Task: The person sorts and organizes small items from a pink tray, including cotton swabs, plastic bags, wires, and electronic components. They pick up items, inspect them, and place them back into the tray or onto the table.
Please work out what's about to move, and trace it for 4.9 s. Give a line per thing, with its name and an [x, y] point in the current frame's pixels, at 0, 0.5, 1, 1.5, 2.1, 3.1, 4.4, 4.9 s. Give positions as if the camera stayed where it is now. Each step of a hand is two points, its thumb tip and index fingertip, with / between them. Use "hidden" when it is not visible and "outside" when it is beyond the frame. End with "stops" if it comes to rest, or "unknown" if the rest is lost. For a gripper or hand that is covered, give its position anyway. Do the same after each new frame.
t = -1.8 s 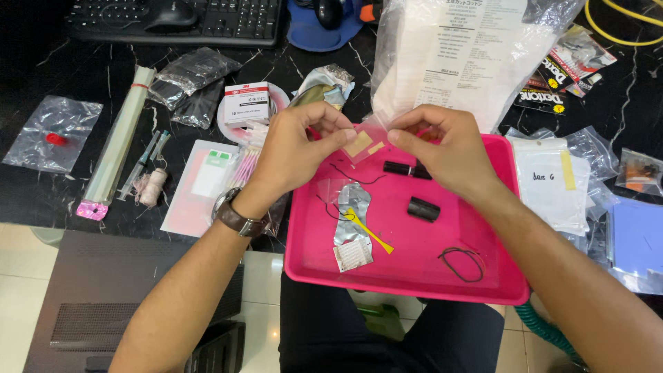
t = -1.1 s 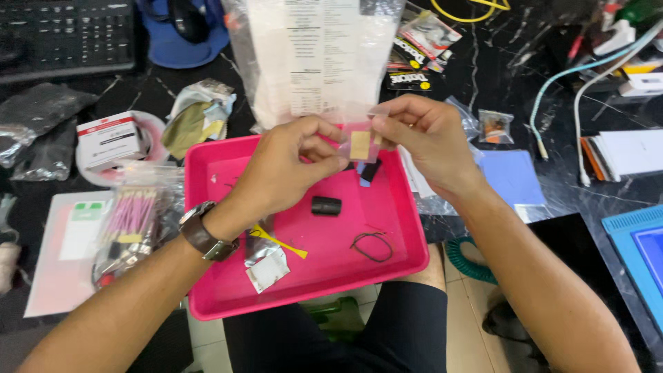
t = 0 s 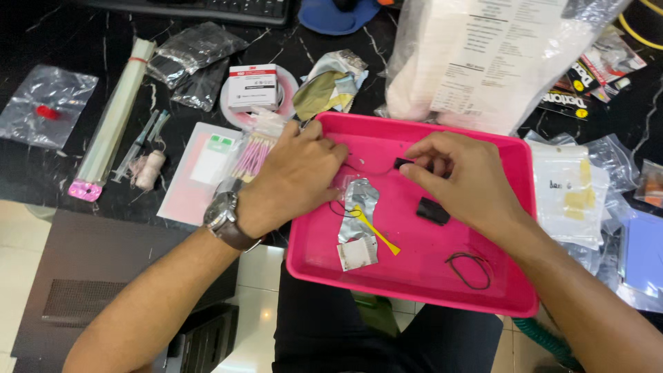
small empty clear zip bag: [344, 188] [366, 152] [437, 156] [576, 198] hidden hidden hidden hidden
yellow plastic pry tool: [376, 232] [376, 232] [376, 232] [376, 232] [374, 229] [443, 202] [441, 196] [440, 221]
left hand: [339, 193]/[333, 162] [375, 160]/[369, 162] [404, 172]/[408, 144] [436, 171]/[443, 153] [348, 201]/[353, 195] [426, 185]/[427, 189] [406, 179]/[401, 169] [415, 192]/[414, 200]
right hand: [405, 170]/[406, 160] [372, 173]/[369, 167] [439, 154]/[441, 138] [579, 192]/[587, 188] [406, 216]/[409, 214] [461, 230]/[454, 214] [476, 220]/[475, 216] [479, 255]/[471, 241]

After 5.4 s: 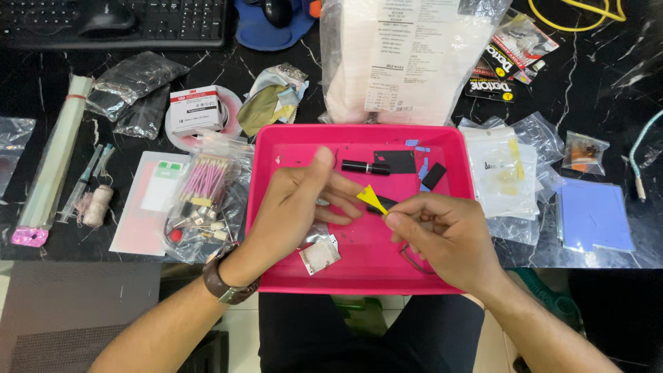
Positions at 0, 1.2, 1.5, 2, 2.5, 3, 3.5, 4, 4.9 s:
yellow plastic pry tool: [381, 209] outside outside outside outside outside hidden hidden hidden
slim black tube with silver ring: [366, 167] [366, 167] [366, 167] [366, 167] [366, 167] [366, 167] [366, 167] [366, 167] [381, 142]
left hand: [328, 152]/[363, 196] outside outside outside outside [608, 231]/[599, 224] [355, 175]/[356, 156] [355, 191]/[362, 182] [370, 161]/[376, 152]
right hand: [390, 218]/[389, 223] outside outside outside outside outside [443, 183]/[435, 170] [396, 225]/[392, 198] [443, 168]/[442, 148]

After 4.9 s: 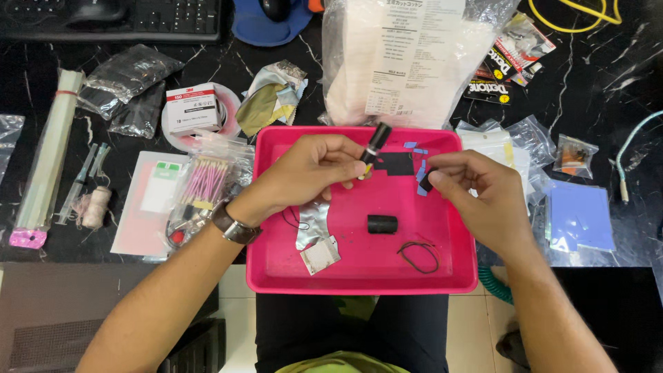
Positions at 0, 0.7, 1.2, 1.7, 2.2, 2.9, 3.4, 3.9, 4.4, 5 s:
slim black tube with silver ring: [371, 151] [364, 194] [371, 197] [372, 204] [378, 208] [397, 200] [441, 221] [468, 235] [552, 197] outside
black tube cap: [429, 180] [435, 166] [425, 189] [413, 193] [401, 205] [416, 194] [465, 225] [504, 247] [579, 201] outside
left hand: [361, 171]/[366, 160] [367, 207]/[370, 191] [376, 212]/[379, 187] [377, 220]/[379, 196] [377, 219]/[383, 198] [398, 216]/[403, 193] [440, 237]/[440, 211] [452, 227]/[443, 233] [527, 202]/[524, 214] outside
right hand: [432, 176]/[431, 157] [436, 165]/[422, 162] [427, 194]/[419, 178] [414, 201]/[410, 182] [400, 214]/[395, 189] [402, 203]/[403, 182] [442, 231]/[444, 212] [453, 244]/[467, 224] [570, 208]/[582, 183] outside

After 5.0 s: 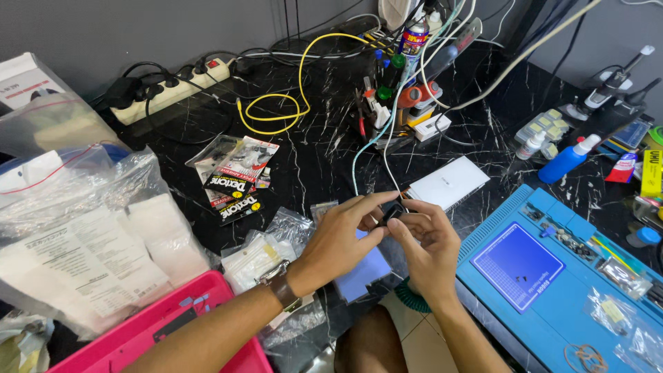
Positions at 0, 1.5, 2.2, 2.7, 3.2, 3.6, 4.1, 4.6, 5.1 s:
black sheet with cutouts: [176, 325] [176, 325] [176, 325] [176, 325] [195, 331] [167, 351] outside [183, 364] outside
left hand: [385, 229]/[396, 193] [205, 240]/[209, 220] outside outside/[149, 360] [178, 339]/[172, 318] [143, 369]/[146, 364] outside outside/[97, 365] outside/[120, 364]
right hand: [391, 223]/[405, 198] [301, 231]/[301, 226] outside [233, 306]/[225, 295] [212, 330]/[201, 312] [183, 353]/[189, 343] [210, 282]/[223, 335] [202, 353]/[200, 343] [198, 362]/[198, 353]

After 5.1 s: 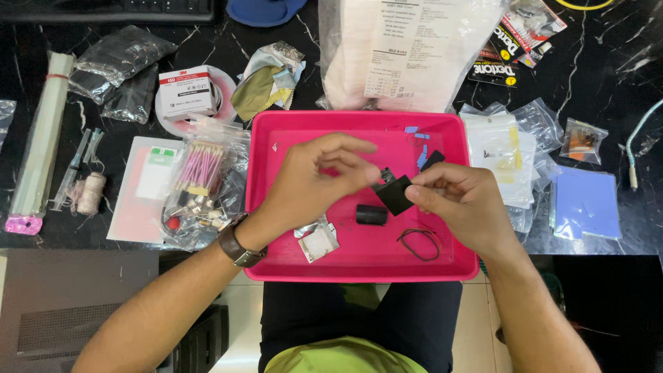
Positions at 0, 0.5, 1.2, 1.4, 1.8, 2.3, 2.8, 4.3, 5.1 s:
black sheet with cutouts: [394, 192] [372, 184] [368, 179] [355, 176] [365, 175] [373, 176] [372, 175] [487, 143] [447, 136]
translucent sleeve with pink sheet: [143, 192] [143, 192] [143, 192] [143, 192] [154, 185] [144, 189] [129, 187] [419, 153] [406, 151]
small white packet with green tabs: [156, 172] [156, 172] [156, 172] [156, 172] [156, 172] [158, 167] [164, 170] [171, 171] [171, 171]
left hand: [377, 177]/[374, 149] [355, 166]/[364, 159] [207, 141]/[205, 140] [180, 169]/[143, 164] [187, 170]/[128, 147] [136, 149]/[127, 153] [160, 159]/[118, 165] [430, 189]/[450, 99] [424, 180]/[426, 88]
right hand: [411, 191]/[410, 184] [423, 173]/[404, 161] [382, 182]/[380, 171] [369, 179]/[368, 167] [379, 178]/[378, 167] [388, 177]/[386, 166] [386, 177]/[385, 167] [492, 159]/[526, 151] [450, 170]/[452, 125]

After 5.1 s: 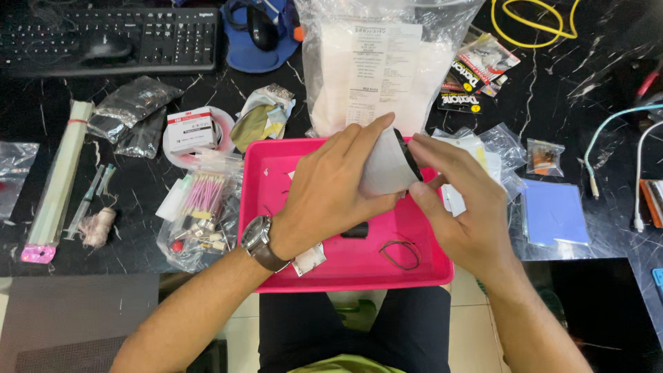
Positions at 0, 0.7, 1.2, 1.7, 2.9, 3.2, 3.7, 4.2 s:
black sheet with cutouts: [408, 154] [393, 129] [390, 130] [381, 140] [288, 130] hidden hidden hidden
translucent sleeve with pink sheet: [375, 168] [350, 163] [346, 162] [340, 163] [262, 176] [80, 201] [134, 213] [134, 213]
small white square sachet: [309, 259] [309, 259] [309, 259] [309, 259] [309, 259] [309, 259] [309, 259] [310, 244]
left hand: [397, 194]/[389, 117] [387, 187]/[372, 102] [381, 180]/[361, 104] [370, 187]/[362, 108] [265, 147]/[268, 124] [59, 164]/[51, 139] [235, 213]/[232, 202] [300, 252]/[295, 246]
right hand: [415, 183]/[412, 146] [395, 138]/[403, 135] [391, 139]/[396, 147] [389, 131]/[394, 133] [331, 143]/[320, 130] [318, 157]/[311, 146] [309, 242]/[307, 233] [324, 255]/[319, 232]

